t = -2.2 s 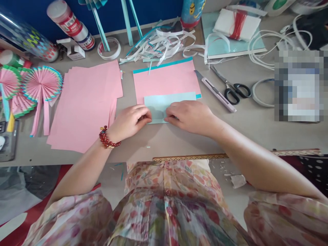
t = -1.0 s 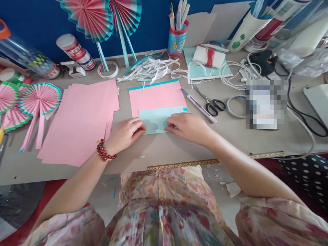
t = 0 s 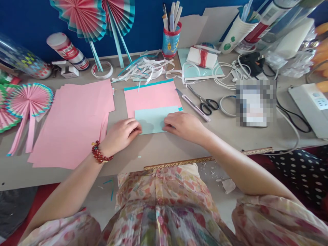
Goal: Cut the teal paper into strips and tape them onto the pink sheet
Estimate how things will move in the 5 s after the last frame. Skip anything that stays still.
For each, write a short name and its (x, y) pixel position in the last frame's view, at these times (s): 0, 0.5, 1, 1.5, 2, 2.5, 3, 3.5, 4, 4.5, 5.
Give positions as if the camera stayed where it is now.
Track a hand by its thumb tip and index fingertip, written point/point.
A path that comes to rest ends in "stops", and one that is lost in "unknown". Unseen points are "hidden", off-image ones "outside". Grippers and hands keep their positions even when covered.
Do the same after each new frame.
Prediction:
light teal folded paper: (157, 120) (157, 119) (157, 119) (158, 119) (157, 119) (158, 118) (158, 120) (158, 121) (157, 119) (161, 125) (147, 120)
left hand: (140, 130)/(139, 133) (141, 130)/(140, 132) (144, 136)/(154, 134) (144, 136)/(154, 133) (143, 135)/(153, 133) (145, 137)/(154, 133) (151, 149)/(155, 132) (139, 153)/(140, 136) (124, 139)/(127, 135) (141, 131)/(155, 120) (129, 124)/(136, 121)
right hand: (165, 127)/(170, 128) (165, 128)/(169, 126) (170, 127)/(174, 127) (177, 125)/(182, 127) (176, 126)/(181, 127) (176, 131)/(165, 126) (182, 138)/(174, 131) (187, 138)/(178, 131) (162, 132)/(161, 133) (157, 137)/(153, 134) (235, 111)/(227, 108)

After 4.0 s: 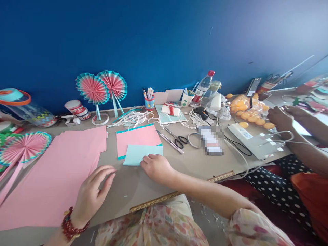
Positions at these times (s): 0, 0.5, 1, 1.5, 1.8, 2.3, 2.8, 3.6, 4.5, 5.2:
light teal folded paper: (142, 154) (144, 159) (134, 156) (140, 156) (137, 160) stops
white tape roll with blue core: (195, 139) (195, 139) (196, 137) (183, 131) stops
left hand: (113, 176)/(116, 171) (129, 166)/(138, 156) (119, 160)/(125, 158) (127, 163)/(132, 161) (133, 171)/(134, 174) (128, 170)/(127, 171) (126, 169)/(125, 173) stops
right hand: (147, 166)/(146, 167) (141, 170)/(138, 168) (197, 144)/(192, 142) (148, 166)/(146, 150) (148, 167)/(150, 170) (142, 167)/(143, 169) (138, 167)/(140, 164) stops

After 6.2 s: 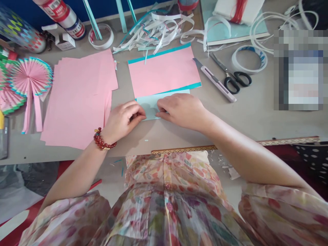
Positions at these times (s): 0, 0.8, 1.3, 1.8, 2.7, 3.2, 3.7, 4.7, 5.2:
left hand: (144, 116)/(143, 118) (145, 115)/(143, 119) (144, 116)/(143, 119) (147, 119)/(158, 118) (147, 121)/(158, 118) (147, 121)/(158, 118) (147, 119)/(158, 117) (149, 123)/(158, 119) (151, 148)/(151, 117)
right hand: (159, 113)/(164, 110) (163, 113)/(167, 115) (163, 113)/(167, 113) (165, 114)/(170, 112) (182, 110)/(188, 113) (182, 111)/(188, 114) (185, 110)/(191, 111) (182, 121)/(170, 118) (191, 127)/(177, 117)

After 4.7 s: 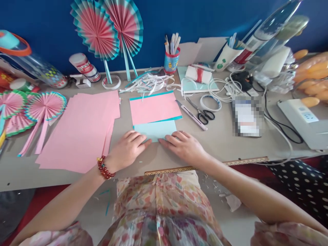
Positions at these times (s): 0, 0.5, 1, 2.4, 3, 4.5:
left hand: (144, 145)/(151, 142) (145, 169)/(146, 141) (140, 167)/(141, 142) (151, 141)/(154, 139) (143, 142)/(143, 144) (141, 140)/(139, 142)
right hand: (170, 145)/(161, 141) (177, 149)/(166, 141) (174, 164)/(168, 146) (163, 142)/(162, 143) (155, 139)/(157, 139) (154, 137)/(156, 138)

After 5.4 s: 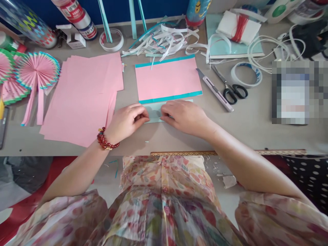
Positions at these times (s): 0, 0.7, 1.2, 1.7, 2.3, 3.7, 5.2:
light teal folded paper: (161, 111) (161, 111) (162, 111) (165, 111) (165, 111) (173, 110) (173, 109)
left hand: (148, 118)/(146, 120) (148, 119)/(145, 121) (148, 119)/(146, 122) (148, 119)/(146, 122) (148, 118)/(146, 122) (166, 131)/(173, 119) (170, 137)/(175, 119)
right hand: (164, 116)/(166, 118) (164, 116)/(166, 118) (165, 117)/(168, 117) (170, 115)/(176, 117) (171, 115)/(176, 117) (187, 111)/(194, 114) (196, 119)/(188, 109)

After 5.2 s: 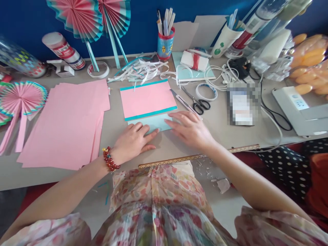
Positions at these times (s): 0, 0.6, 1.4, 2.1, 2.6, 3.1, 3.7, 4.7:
light teal folded paper: (154, 123) (149, 124) (142, 124) (147, 122) (149, 127) (144, 127) stops
left hand: (155, 147)/(158, 131) (139, 153)/(138, 133) (127, 146)/(128, 139) (142, 125)/(144, 126) (141, 135)/(141, 138) (136, 129)/(136, 132) stops
right hand: (173, 129)/(166, 122) (171, 143)/(168, 124) (153, 133)/(152, 129) (156, 130)/(148, 122) (156, 136)/(155, 136) (151, 129)/(154, 127) stops

